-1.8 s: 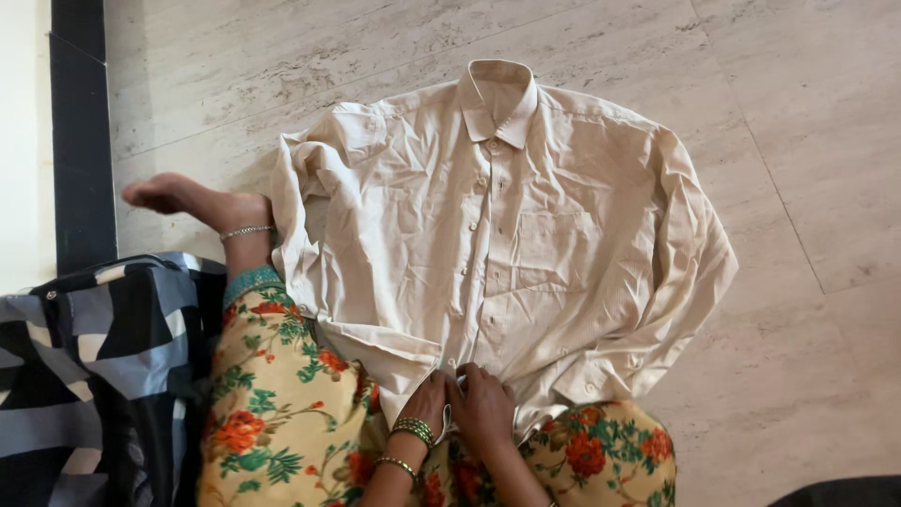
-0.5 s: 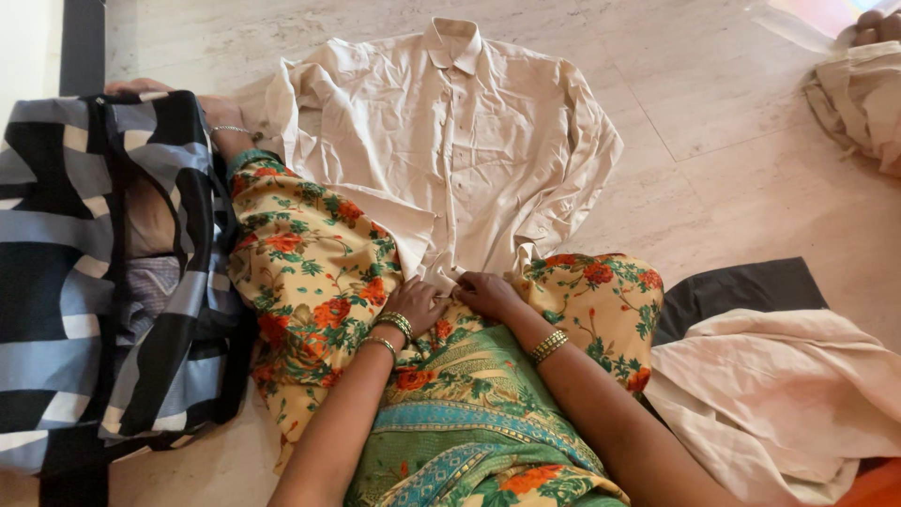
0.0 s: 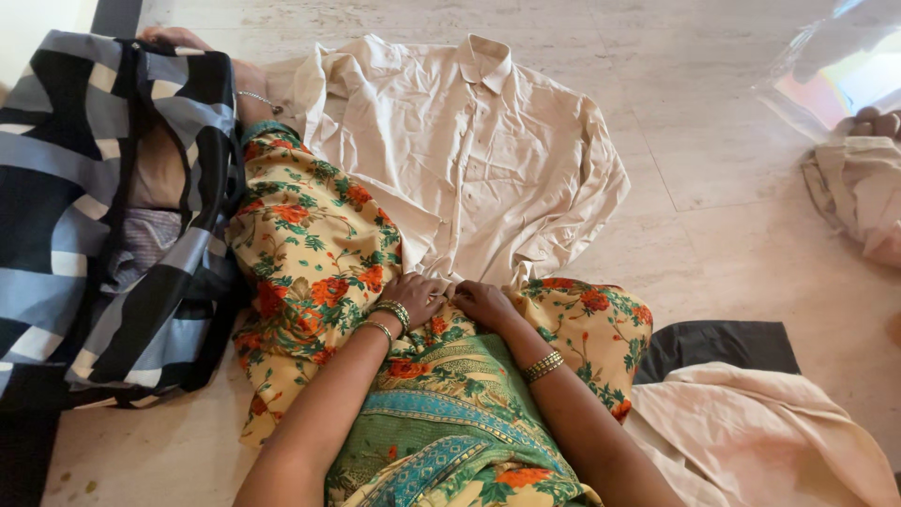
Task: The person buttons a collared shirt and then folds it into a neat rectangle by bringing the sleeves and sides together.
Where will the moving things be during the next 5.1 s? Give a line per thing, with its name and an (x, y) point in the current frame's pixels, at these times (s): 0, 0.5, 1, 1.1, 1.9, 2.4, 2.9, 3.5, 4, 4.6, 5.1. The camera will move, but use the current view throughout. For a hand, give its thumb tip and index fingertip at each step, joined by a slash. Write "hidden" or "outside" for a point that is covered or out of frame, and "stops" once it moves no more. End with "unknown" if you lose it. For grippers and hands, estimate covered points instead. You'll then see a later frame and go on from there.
cream long-sleeved collared shirt: (462, 176) (482, 184) (473, 207) (472, 213) (459, 228) (459, 223) (461, 214) stops
left hand: (442, 300)/(435, 285) (420, 281)/(421, 272) (390, 280)/(396, 276) (400, 318)/(401, 311) (426, 301)/(411, 295) (434, 302)/(432, 305) (444, 290)/(447, 284) (439, 285)/(442, 279) (435, 294)/(438, 286) stops
right hand: (455, 299)/(458, 291) (483, 307)/(494, 275) (599, 296)/(588, 275) (604, 328)/(598, 316) (493, 299)/(501, 287) (455, 295)/(463, 280) (457, 279)/(467, 267) (449, 288)/(457, 274) (443, 300)/(446, 286) (433, 298)/(439, 287) (432, 301)/(438, 289)

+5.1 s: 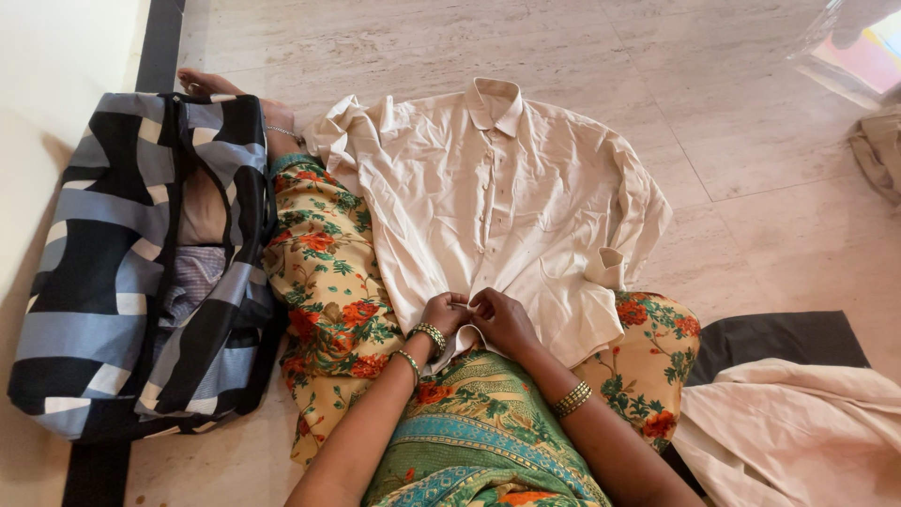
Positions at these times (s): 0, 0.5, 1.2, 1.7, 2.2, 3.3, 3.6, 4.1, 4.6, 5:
left hand: (473, 311)/(468, 302) (471, 308)/(464, 297) (490, 342)/(484, 324) (482, 289)/(477, 288) (476, 302)/(474, 304) (477, 284)/(479, 282) (474, 284)/(474, 281) (473, 283)/(473, 277) (486, 313)/(480, 316) (478, 277)/(478, 275)
right hand: (472, 317)/(477, 305) (474, 320)/(479, 308) (497, 285)/(506, 279) (496, 299)/(497, 296) (488, 296)/(495, 289) (484, 289)/(486, 279) (479, 295)/(483, 278) (481, 297)/(486, 291) (484, 282)/(497, 266) (493, 274)/(501, 275)

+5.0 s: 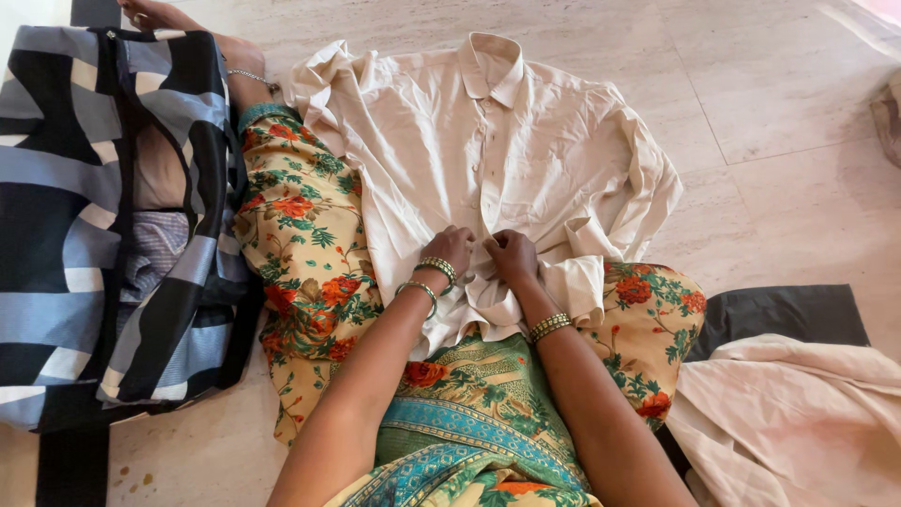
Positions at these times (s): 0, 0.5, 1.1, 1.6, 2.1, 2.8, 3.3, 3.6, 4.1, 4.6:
cream long-sleeved collared shirt: (483, 208) (480, 201) (472, 198) (470, 196) (467, 198) (465, 200) (470, 213) (470, 215) (472, 214) (471, 222)
left hand: (470, 245)/(470, 241) (466, 238)/(461, 238) (464, 237)/(466, 233) (459, 241)/(466, 235) (461, 240)/(463, 237) (459, 243)/(459, 238) (468, 227)/(466, 229) (467, 229)/(463, 228) (468, 232)/(469, 231) (462, 236)/(463, 231)
right hand: (487, 241)/(495, 241) (477, 236)/(483, 246) (473, 239)/(477, 240) (467, 237)/(470, 237) (463, 239)/(467, 237) (474, 236)/(473, 239) (477, 233)/(484, 230) stops

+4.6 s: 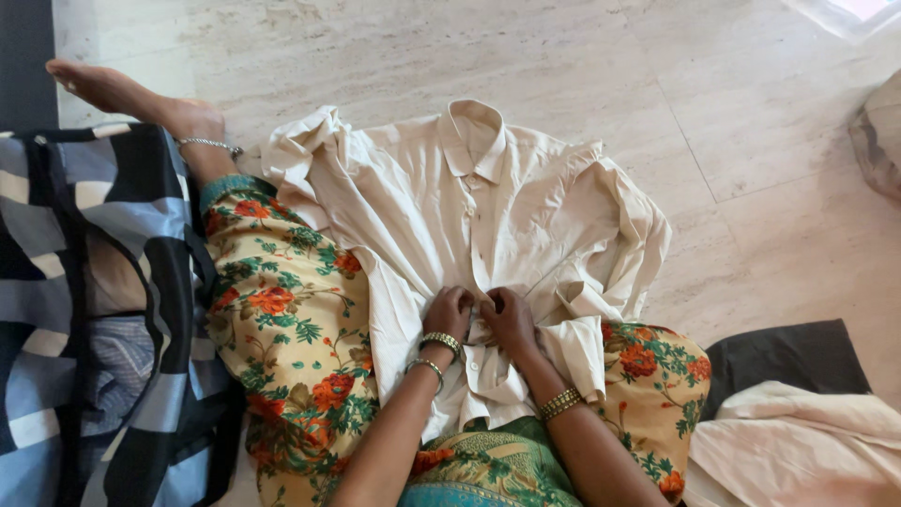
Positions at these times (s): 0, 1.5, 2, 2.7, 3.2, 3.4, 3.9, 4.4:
left hand: (468, 303)/(468, 298) (473, 303)/(478, 299) (473, 301)/(476, 301) (472, 303)/(469, 297) (507, 359)/(489, 328) (480, 315)/(478, 311) (477, 296)/(475, 289) (474, 297)/(477, 293)
right hand: (482, 303)/(489, 299) (485, 307)/(487, 302) (476, 311)/(485, 305) (485, 311)/(485, 308) (492, 293)/(510, 280) (481, 299)/(500, 276) (489, 291)/(494, 292) (484, 297)/(490, 296)

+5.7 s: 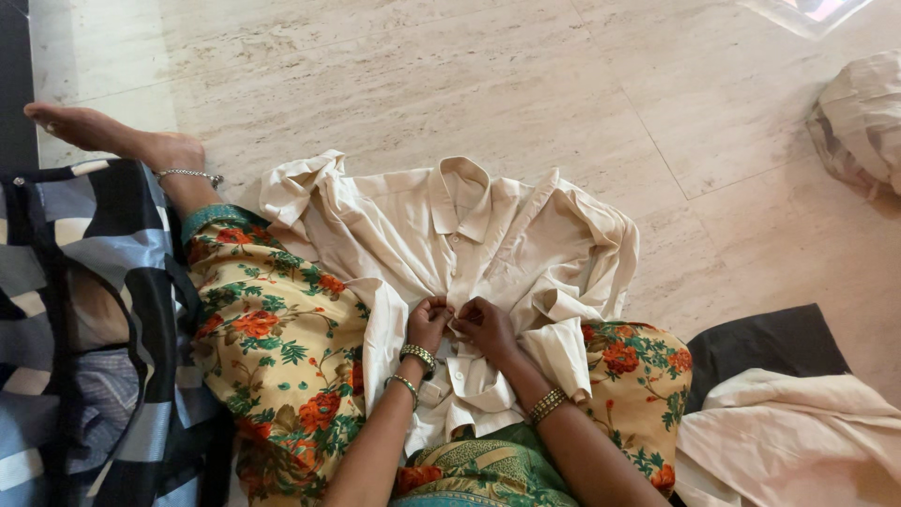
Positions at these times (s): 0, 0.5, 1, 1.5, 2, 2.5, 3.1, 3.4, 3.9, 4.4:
left hand: (451, 309)/(449, 304) (449, 312)/(447, 305) (457, 316)/(455, 312) (461, 310)/(457, 304) (451, 310)/(449, 308) (463, 319)/(461, 316) (459, 315)/(460, 311) (461, 316)/(463, 311) (453, 315)/(452, 304) (401, 234)/(400, 202)
right hand: (455, 323)/(462, 318) (461, 321)/(464, 314) (461, 312)/(478, 289) (471, 313)/(474, 297) (473, 313)/(483, 297) (469, 322)/(480, 297) (471, 318)/(474, 303) (467, 321)/(470, 305) (463, 321)/(468, 308) (519, 235)/(520, 210)

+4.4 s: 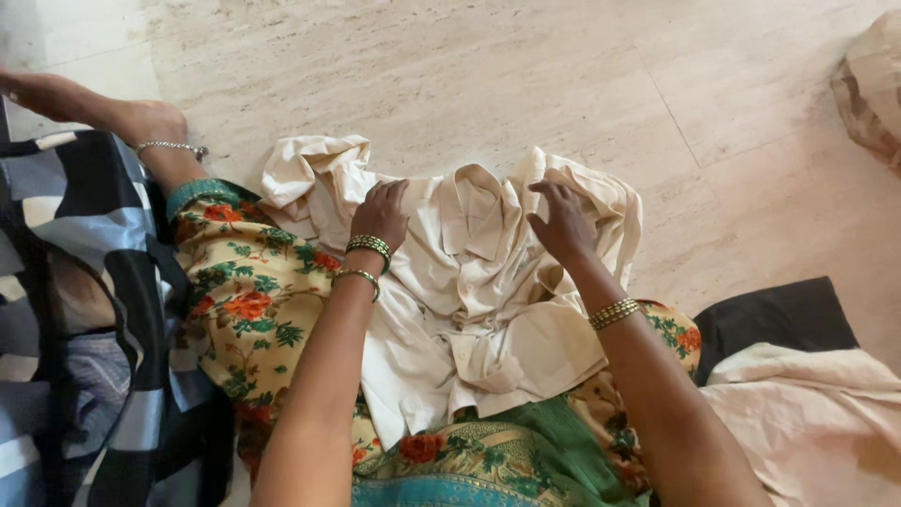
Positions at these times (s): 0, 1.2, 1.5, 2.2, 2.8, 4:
cream long-sleeved collared shirt: (467, 289) (499, 344) (483, 311) (442, 134) (455, 142) (464, 149)
left hand: (407, 217)/(405, 183) (310, 429)/(317, 407) (328, 303)/(319, 299) (387, 279)/(370, 247) (408, 289)/(409, 263) (451, 300)/(443, 295)
right hand: (530, 218)/(532, 192) (692, 393)/(689, 367) (665, 264)/(656, 247) (552, 266)/(568, 239) (580, 239)/(589, 225) (498, 295)/(503, 289)

